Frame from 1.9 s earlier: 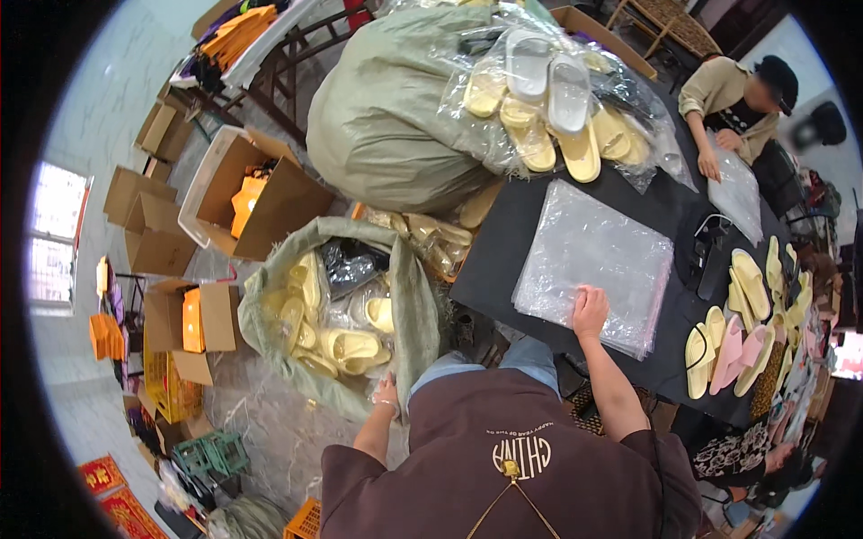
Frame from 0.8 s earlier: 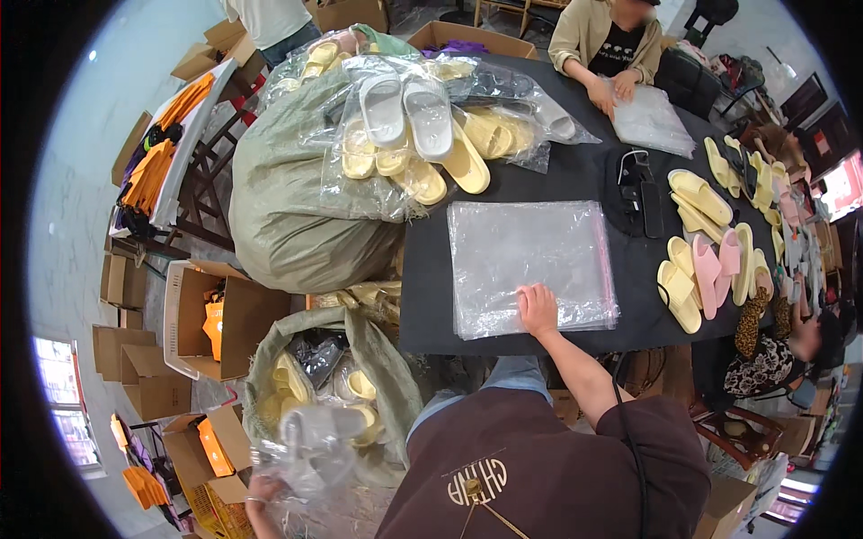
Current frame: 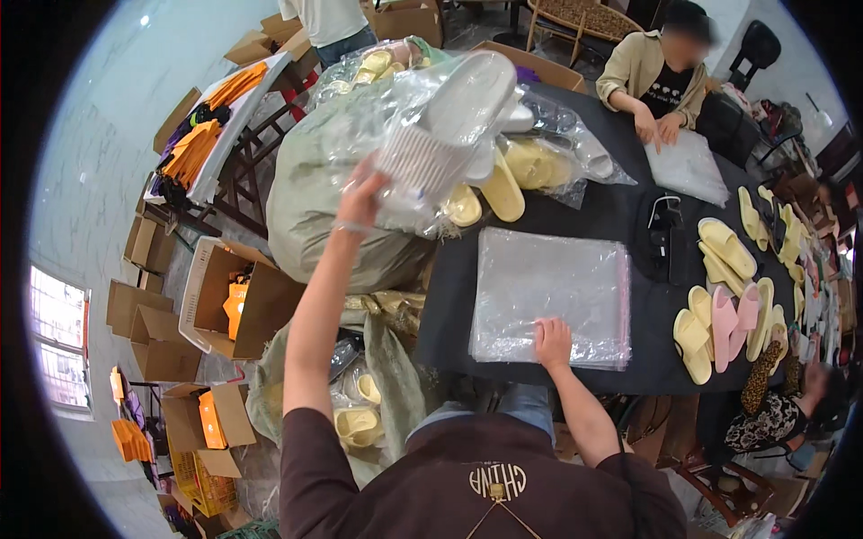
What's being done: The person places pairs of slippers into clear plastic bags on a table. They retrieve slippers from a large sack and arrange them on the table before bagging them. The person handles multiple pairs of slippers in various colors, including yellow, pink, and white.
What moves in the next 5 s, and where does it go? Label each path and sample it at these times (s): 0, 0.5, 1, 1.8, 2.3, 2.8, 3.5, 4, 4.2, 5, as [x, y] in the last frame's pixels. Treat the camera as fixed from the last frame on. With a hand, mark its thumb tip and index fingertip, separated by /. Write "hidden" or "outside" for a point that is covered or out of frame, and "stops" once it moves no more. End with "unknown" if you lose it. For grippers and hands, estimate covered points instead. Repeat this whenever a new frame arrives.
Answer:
bagged pair of grey slippers: [438, 139] [499, 124] [502, 135] stops
left hand: [380, 181]/[377, 156] [514, 184]/[462, 166] [531, 414]/[544, 403] [517, 452]/[545, 443] [515, 446]/[543, 437] [515, 451]/[542, 443] stops

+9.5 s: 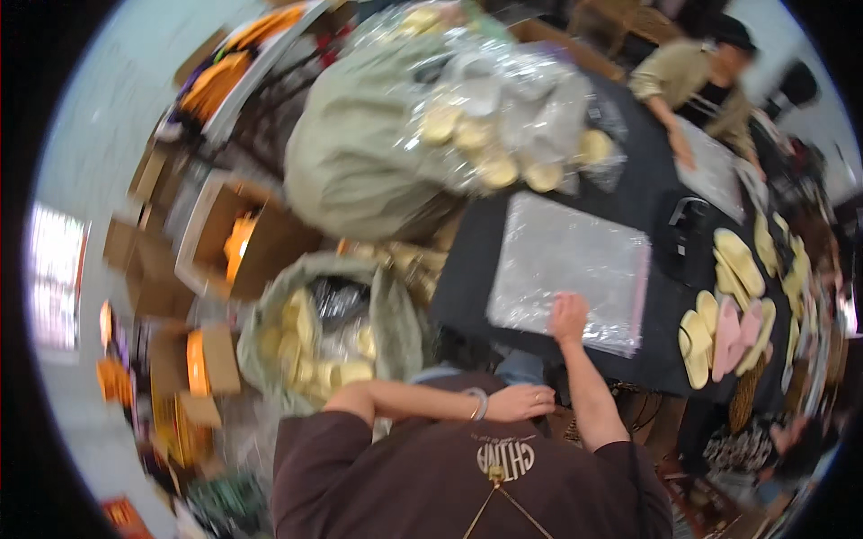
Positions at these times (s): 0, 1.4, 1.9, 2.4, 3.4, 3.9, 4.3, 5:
bagged pair of yellow slippers: [345, 375] [351, 374] [329, 373] [479, 65] [623, 133] stops
bagged pair of yellow slippers: [367, 341] [367, 341] [367, 341] [367, 341] [367, 341] [367, 341] [391, 341] [394, 336]
left hand: [535, 416]/[552, 408] [345, 381]/[348, 379] [295, 368]/[293, 363] [434, 45]/[432, 31] [406, 323]/[396, 309] [446, 355]/[452, 358] [422, 358]/[422, 363] [428, 334]/[425, 343]

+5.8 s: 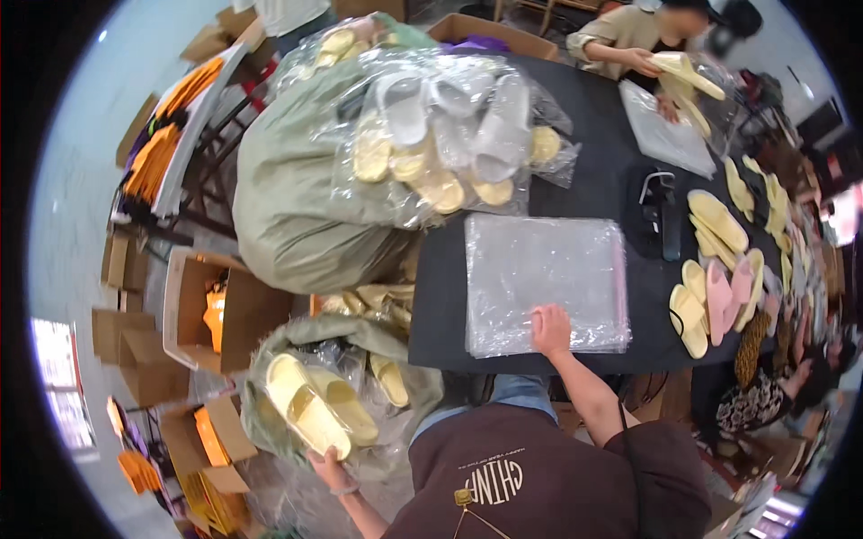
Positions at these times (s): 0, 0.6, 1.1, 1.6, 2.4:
bagged pair of yellow slippers: [318, 404] [543, 101] [579, 126] stops
left hand: [333, 448]/[319, 435] [495, 135]/[495, 120] [562, 183]/[562, 173] [406, 362]/[410, 357] [372, 395]/[374, 400]

